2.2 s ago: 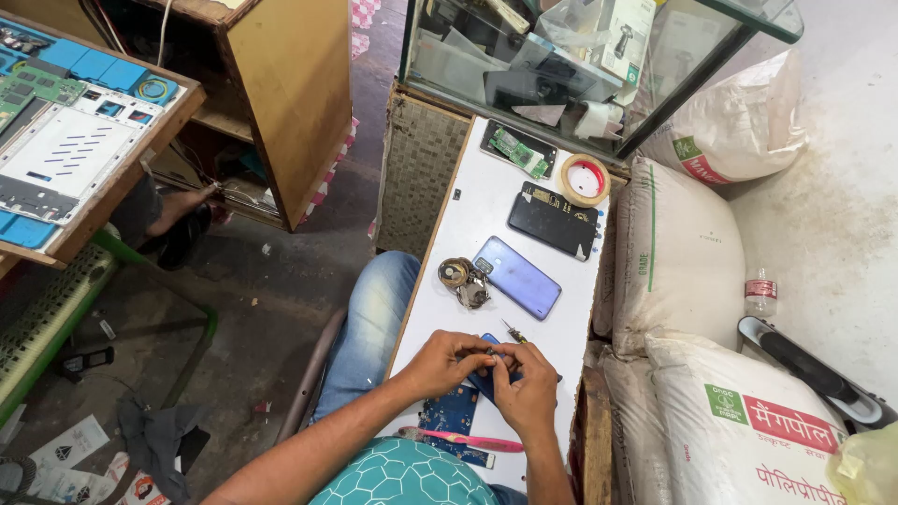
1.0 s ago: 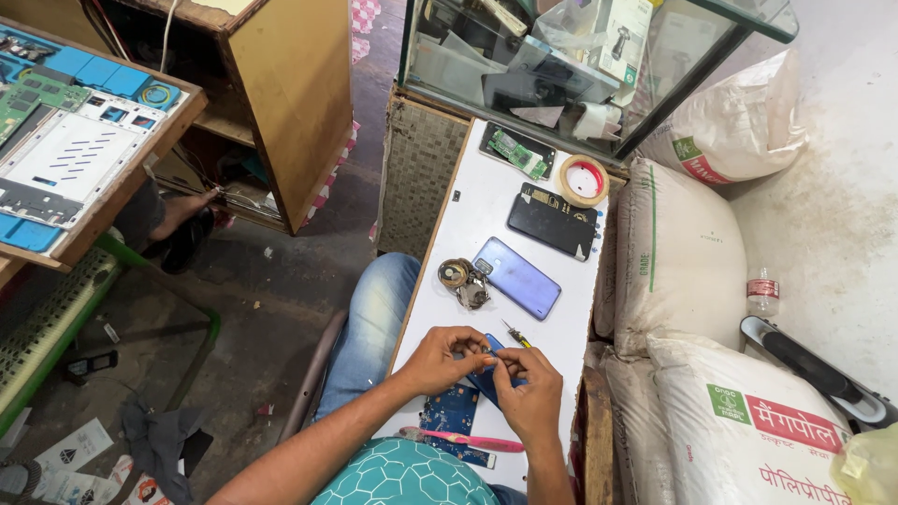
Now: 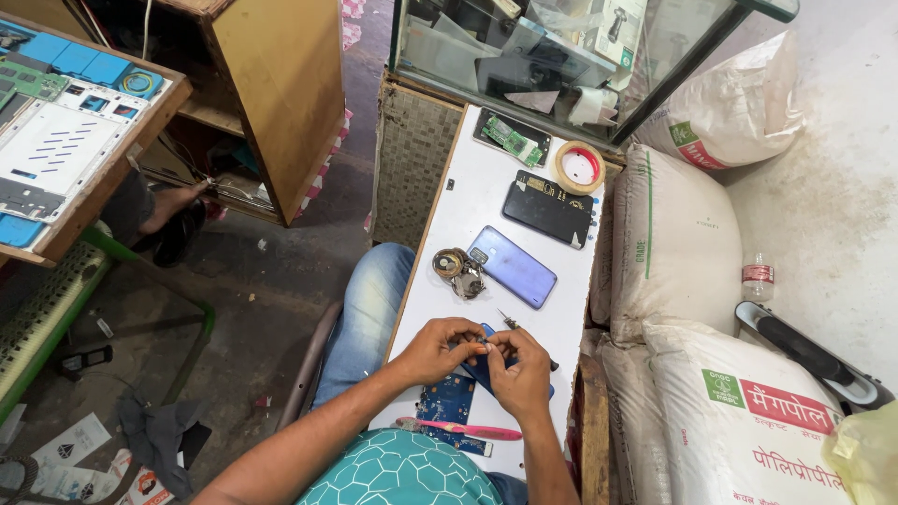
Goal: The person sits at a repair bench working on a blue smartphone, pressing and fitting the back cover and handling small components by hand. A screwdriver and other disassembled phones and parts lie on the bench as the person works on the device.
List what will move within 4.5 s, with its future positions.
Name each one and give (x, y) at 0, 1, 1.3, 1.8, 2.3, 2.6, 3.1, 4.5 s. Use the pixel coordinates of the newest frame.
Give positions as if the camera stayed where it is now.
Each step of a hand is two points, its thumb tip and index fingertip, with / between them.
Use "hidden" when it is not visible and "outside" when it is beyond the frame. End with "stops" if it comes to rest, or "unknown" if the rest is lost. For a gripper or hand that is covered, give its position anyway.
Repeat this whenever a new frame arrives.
small metallic phone component: (484, 342) (462, 340) (459, 339) (478, 337) (491, 339) stops
left hand: (484, 348)/(487, 340) (454, 346)/(463, 342) (454, 343)/(462, 342) (473, 339)/(481, 337) (490, 343)/(495, 338) (491, 346)/(496, 343) (488, 349)/(491, 342) (489, 347)/(490, 339)
right hand: (490, 346)/(489, 342) (470, 349)/(472, 341) (470, 348)/(473, 342) (486, 343)/(489, 337) (497, 344)/(498, 335) stops

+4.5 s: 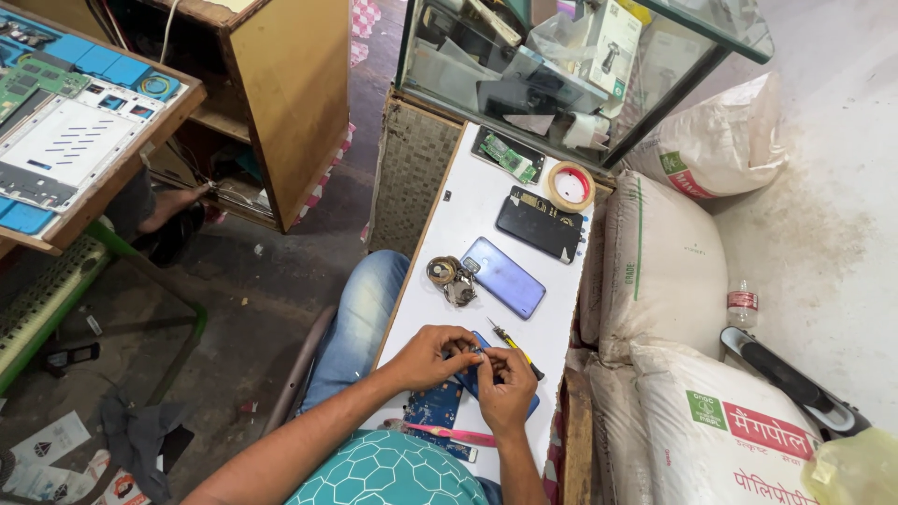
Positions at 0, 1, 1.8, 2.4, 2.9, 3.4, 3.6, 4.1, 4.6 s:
small metallic phone component: (480, 351) (478, 353) (477, 354) (479, 352) (477, 350) (473, 351) (471, 349) (469, 350) (453, 353)
left hand: (478, 358)/(479, 351) (473, 359)/(478, 348) (474, 361)/(478, 350) (472, 359)/(480, 346) (471, 358)/(477, 342) (466, 357)/(472, 340) (465, 357)/(471, 341) (463, 360)/(469, 346) (447, 362)/(453, 349)

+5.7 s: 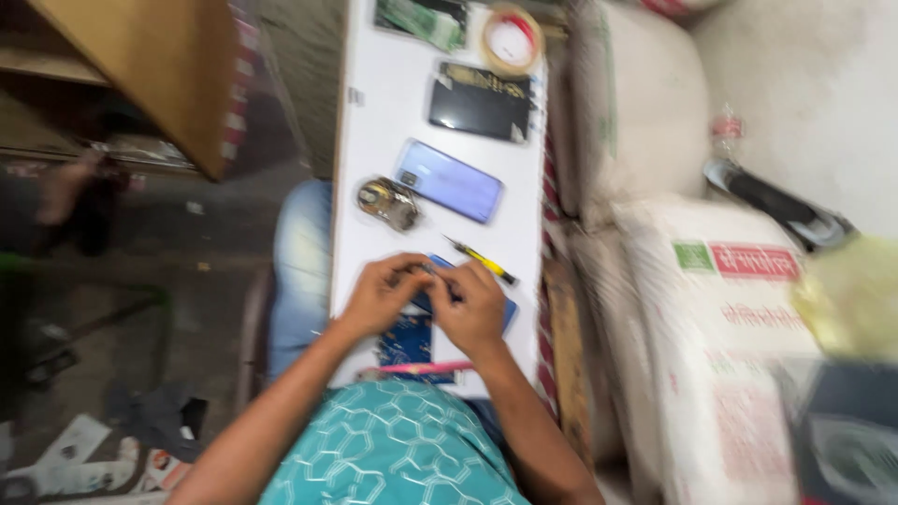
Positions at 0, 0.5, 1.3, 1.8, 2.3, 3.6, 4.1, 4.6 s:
small metallic phone component: (431, 271) (443, 261) (441, 255) (445, 253) (450, 251) (434, 262) stops
left hand: (429, 278)/(434, 265) (442, 269)/(449, 262) (440, 262)/(448, 250) (440, 261)/(449, 251) (444, 256)/(451, 239) (426, 270)/(434, 258) stops
right hand: (437, 278)/(442, 272) (451, 264)/(453, 261) (448, 257)/(448, 260) (450, 256)/(451, 249) (454, 257)/(453, 245) (444, 267)/(445, 260) (441, 267)/(442, 258) (438, 269)/(436, 261)

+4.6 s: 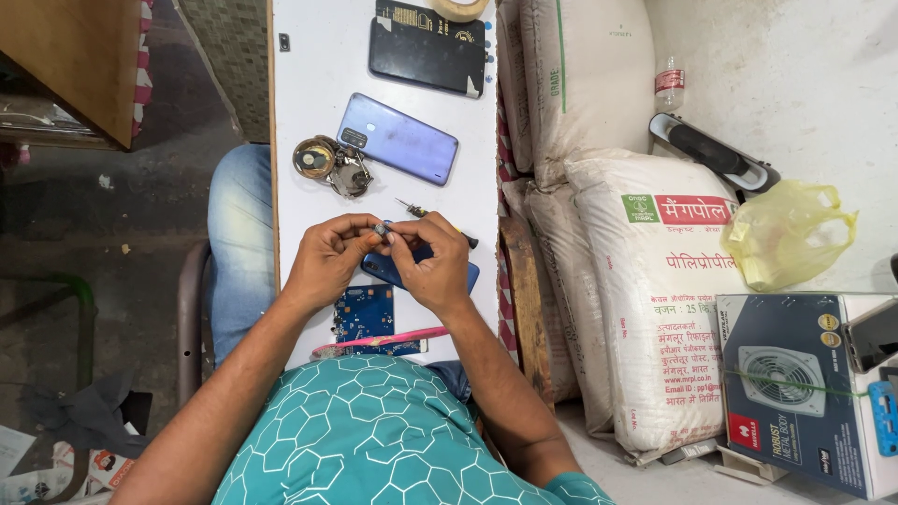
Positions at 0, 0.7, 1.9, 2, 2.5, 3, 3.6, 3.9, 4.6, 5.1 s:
small metallic phone component: (382, 229) (383, 229) (404, 215) (406, 215) (397, 216) (401, 224) (401, 231) (403, 233) (394, 232) (386, 239)
left hand: (376, 238)/(385, 227) (380, 237)/(387, 227) (402, 220)/(407, 208) (402, 220)/(407, 207) (397, 225)/(403, 201) (401, 235)/(406, 211) (400, 241)/(410, 221) (399, 242)/(409, 223) (391, 240)/(402, 225) (381, 248)/(390, 229)
right hand: (394, 235)/(391, 227) (391, 235)/(391, 227) (412, 222)/(407, 209) (413, 224)/(408, 202) (409, 228)/(404, 212) (409, 233)/(407, 223) (407, 237)/(402, 229) (408, 238)/(402, 226) (403, 240)/(400, 228) (396, 246)/(391, 234)

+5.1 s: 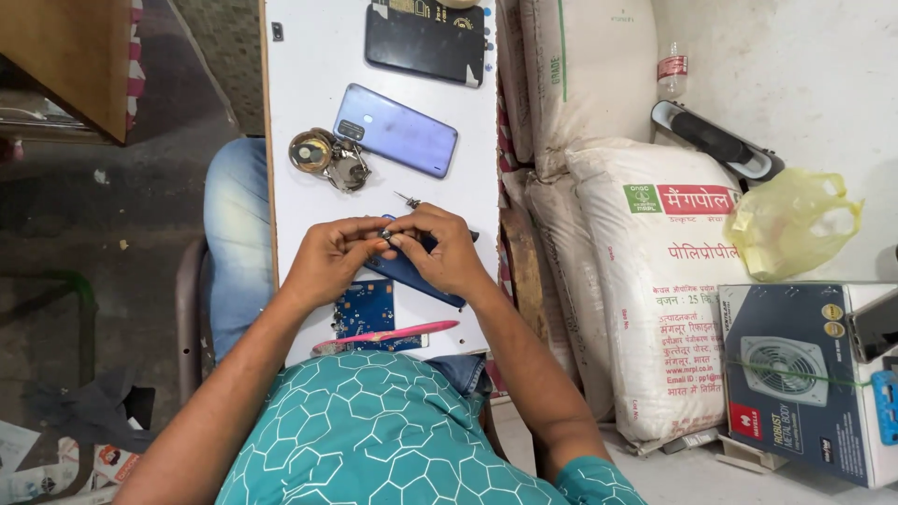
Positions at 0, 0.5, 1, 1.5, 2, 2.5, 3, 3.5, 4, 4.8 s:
small metallic phone component: (386, 233) (384, 230) (378, 226) (377, 227) (377, 228) (378, 227) (398, 214) stops
left hand: (381, 242)/(390, 223) (376, 234)/(387, 224) (370, 231)/(381, 222) (372, 233)/(381, 222) (373, 237)/(378, 220) (374, 239)/(377, 223) (398, 219)/(403, 207) (404, 221)/(405, 210) (402, 223)/(407, 214) (402, 228)/(404, 195)
right hand: (396, 240)/(391, 227) (395, 236)/(395, 224) (398, 226)/(400, 222) (390, 231)/(391, 223) (388, 232)/(387, 227) (389, 238)/(390, 227) (406, 217)/(406, 216) (409, 216)/(411, 211) stops

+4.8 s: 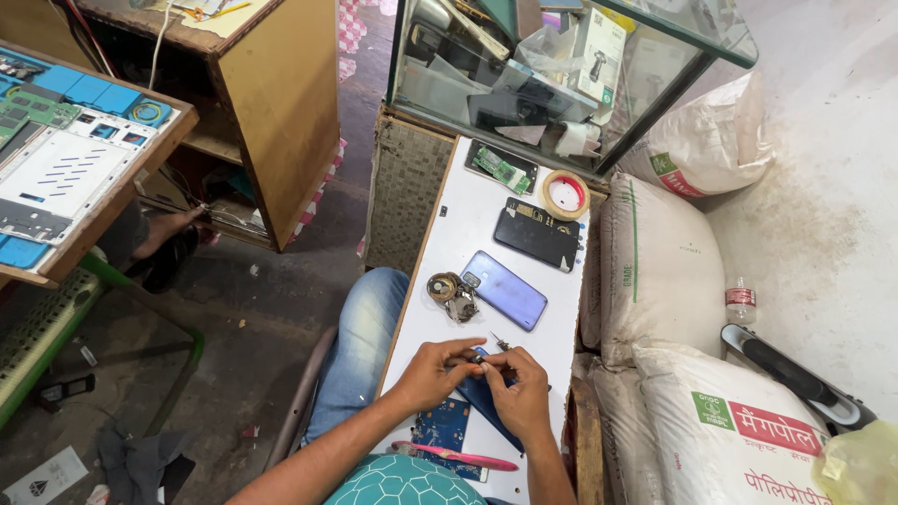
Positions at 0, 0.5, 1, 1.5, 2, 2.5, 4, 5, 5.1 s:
left hand: (476, 370)/(484, 341) (476, 366)/(477, 357) (475, 365)/(478, 356) (474, 366)/(476, 359) (474, 366)/(476, 359) (473, 364)/(477, 356) (476, 370)/(481, 361) stops

